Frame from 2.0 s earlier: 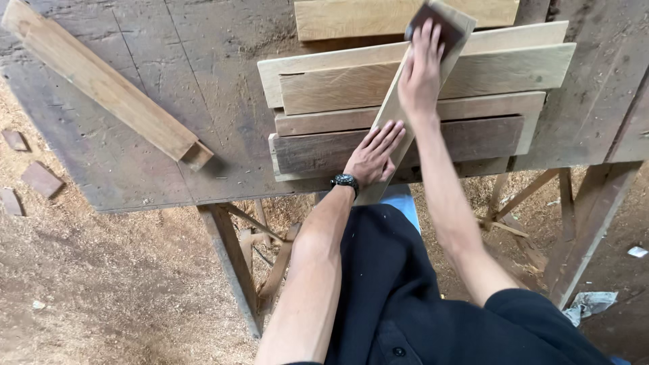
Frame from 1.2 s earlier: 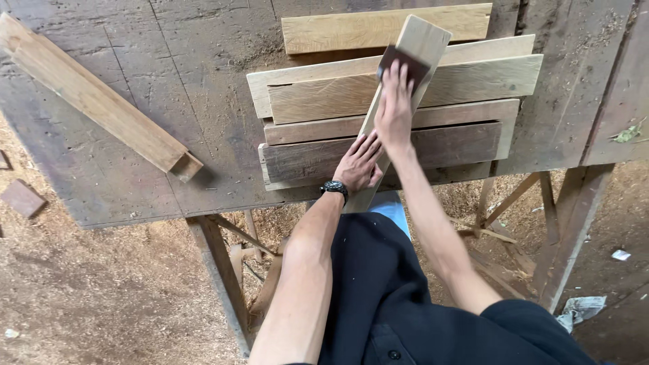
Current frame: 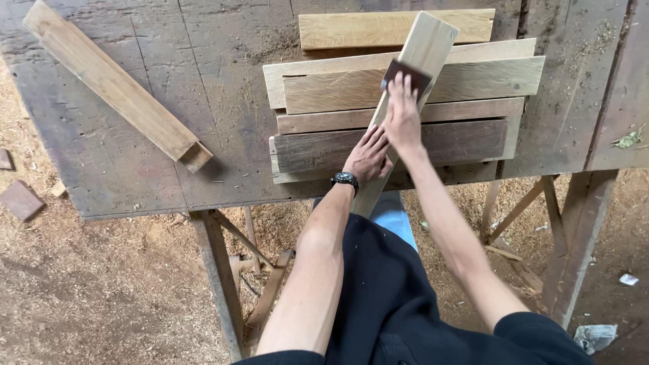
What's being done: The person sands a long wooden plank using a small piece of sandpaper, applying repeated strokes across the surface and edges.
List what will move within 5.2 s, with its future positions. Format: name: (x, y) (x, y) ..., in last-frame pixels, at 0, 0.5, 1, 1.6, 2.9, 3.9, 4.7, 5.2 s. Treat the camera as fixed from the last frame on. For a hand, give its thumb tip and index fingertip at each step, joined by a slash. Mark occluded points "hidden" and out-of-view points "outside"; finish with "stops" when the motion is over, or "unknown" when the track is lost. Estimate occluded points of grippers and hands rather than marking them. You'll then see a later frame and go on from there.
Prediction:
long pale wooden plank: (399, 115) (396, 116) (396, 122) (398, 127) (398, 130) (403, 97) (402, 90) (403, 89)
dark brown sandpaper piece: (407, 80) (410, 91) (408, 98) (418, 65) (424, 75) (408, 70) (383, 105) (386, 106)
left hand: (390, 162)/(390, 136) (390, 161)/(393, 136) (389, 162)/(395, 136) (388, 168)/(397, 136) (395, 162)/(401, 139) (371, 168)/(376, 151) stops
right hand: (394, 96)/(394, 79) (394, 110)/(394, 92) (394, 115)/(394, 96) (406, 81)/(405, 61) (408, 92)/(409, 74) (392, 88)/(392, 68) (378, 126)/(372, 107) (378, 127)/(374, 108)

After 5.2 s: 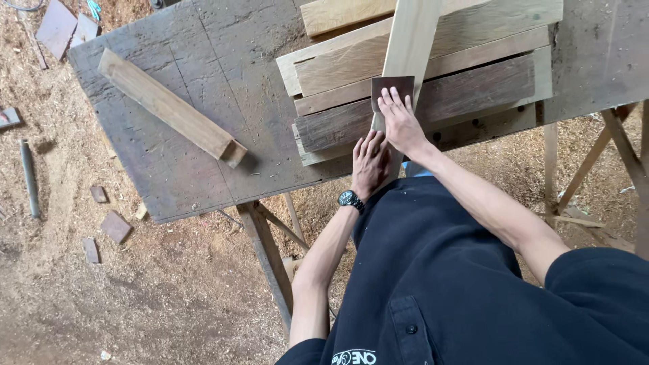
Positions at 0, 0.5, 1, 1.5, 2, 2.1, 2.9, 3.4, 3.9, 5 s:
long pale wooden plank: (404, 73) (408, 70) (407, 80) (405, 78) (405, 83) (405, 80) (403, 83) (403, 89) (400, 86) (405, 73)
dark brown sandpaper piece: (392, 93) (405, 78) (419, 78) (422, 67) (431, 47) (421, 87) (408, 104) (401, 121) (390, 116) (403, 63)
left hand: (389, 154)/(387, 136) (389, 154)/(373, 165) (390, 155)/(372, 169) (390, 154)/(372, 168) (389, 155)/(374, 168) (390, 154)/(373, 166) (387, 152)/(375, 161) (387, 153)/(374, 160) stops
right hand: (388, 115)/(382, 99) (396, 99)/(393, 79) (406, 99)/(404, 79) (409, 86)/(410, 66) (415, 67)/(415, 48) (409, 106)/(408, 86) (403, 122)/(399, 105) (396, 146)/(390, 126) (387, 138)/(380, 121) (393, 86)/(390, 63)

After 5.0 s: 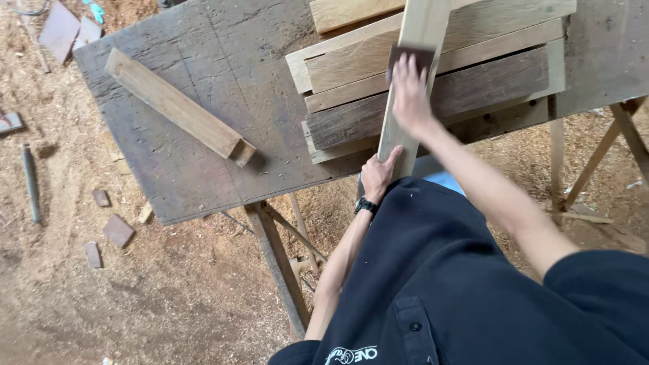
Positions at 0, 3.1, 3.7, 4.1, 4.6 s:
long pale wooden plank: (413, 73) (427, 71) (442, 69) (408, 88) (406, 97)
dark brown sandpaper piece: (411, 63) (484, 32) (502, 53) (489, 90) (456, 102)
left hand: (399, 149)/(385, 157) (388, 58)/(377, 51) (435, 86)/(427, 73) (401, 86)/(393, 73) (401, 106)/(381, 90)
right hand: (401, 86)/(398, 63) (508, 15)/(496, 23) (510, 54)/(499, 58) (500, 91)/(490, 96) (462, 108)/(463, 114)

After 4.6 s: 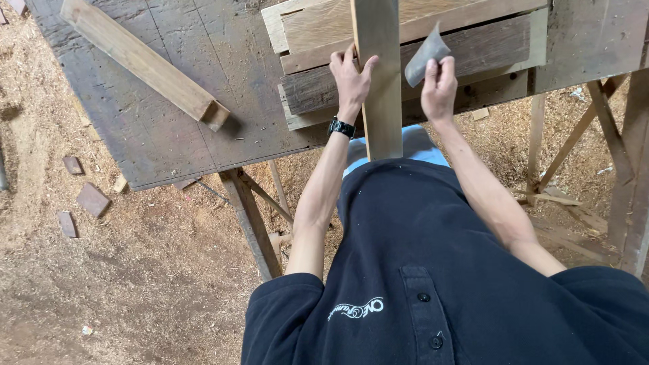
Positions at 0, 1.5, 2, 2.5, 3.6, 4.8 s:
long pale wooden plank: (378, 53) (376, 35) stops
dark brown sandpaper piece: (426, 57) (390, 34) outside outside (378, 20) outside
left hand: (373, 62)/(354, 46) (395, 85)/(379, 60) (391, 86)/(375, 57) (392, 86)/(375, 51) (402, 85)/(381, 53) (399, 88)/(380, 56)
right hand: (432, 62)/(433, 70) (383, 57)/(377, 41) outside outside (371, 39)/(362, 22) (368, 7)/outside

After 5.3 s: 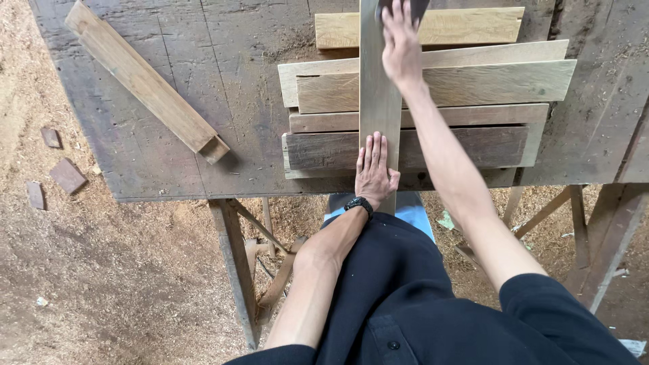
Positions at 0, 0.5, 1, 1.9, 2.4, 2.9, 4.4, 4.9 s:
dark brown sandpaper piece: (403, 9) (398, 71) (390, 105) (382, 83) (372, 107) (375, 99) (388, 106) (386, 28)
right hand: (389, 29)/(381, 11) (386, 88)/(381, 72) (381, 122)/(375, 103) (376, 103)/(366, 87) (368, 130)/(358, 112) (369, 116)/(361, 101) (381, 126)/(374, 108) (376, 57)/(370, 37)

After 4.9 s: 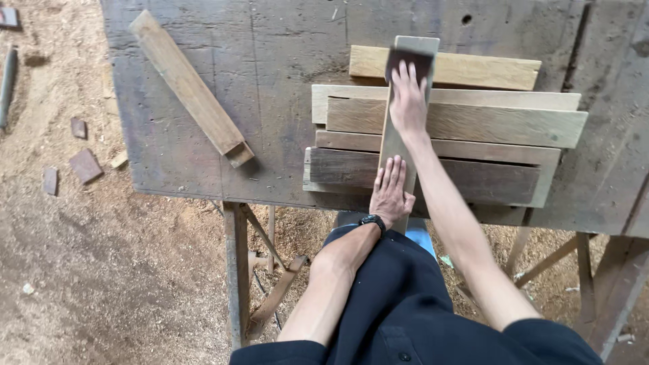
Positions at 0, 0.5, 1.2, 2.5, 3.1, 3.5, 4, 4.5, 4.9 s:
dark brown sandpaper piece: (409, 67) (411, 60) (400, 72) (409, 95) (406, 103) (405, 34) (411, 44) (405, 125) (401, 112)
left hand: (407, 195)/(401, 163) (409, 197)/(402, 164) (408, 195)/(401, 163) (413, 193)/(406, 163) (411, 191)/(406, 163) (407, 190)/(402, 158) (415, 193)/(407, 160) stops
right hand: (398, 90)/(394, 73) (400, 78)/(395, 63) (395, 90)/(388, 75) (401, 111)/(396, 95) (395, 120)/(391, 105) (393, 61)/(388, 46) (400, 64)/(395, 49) (400, 144)/(392, 126) (396, 130)/(391, 116)

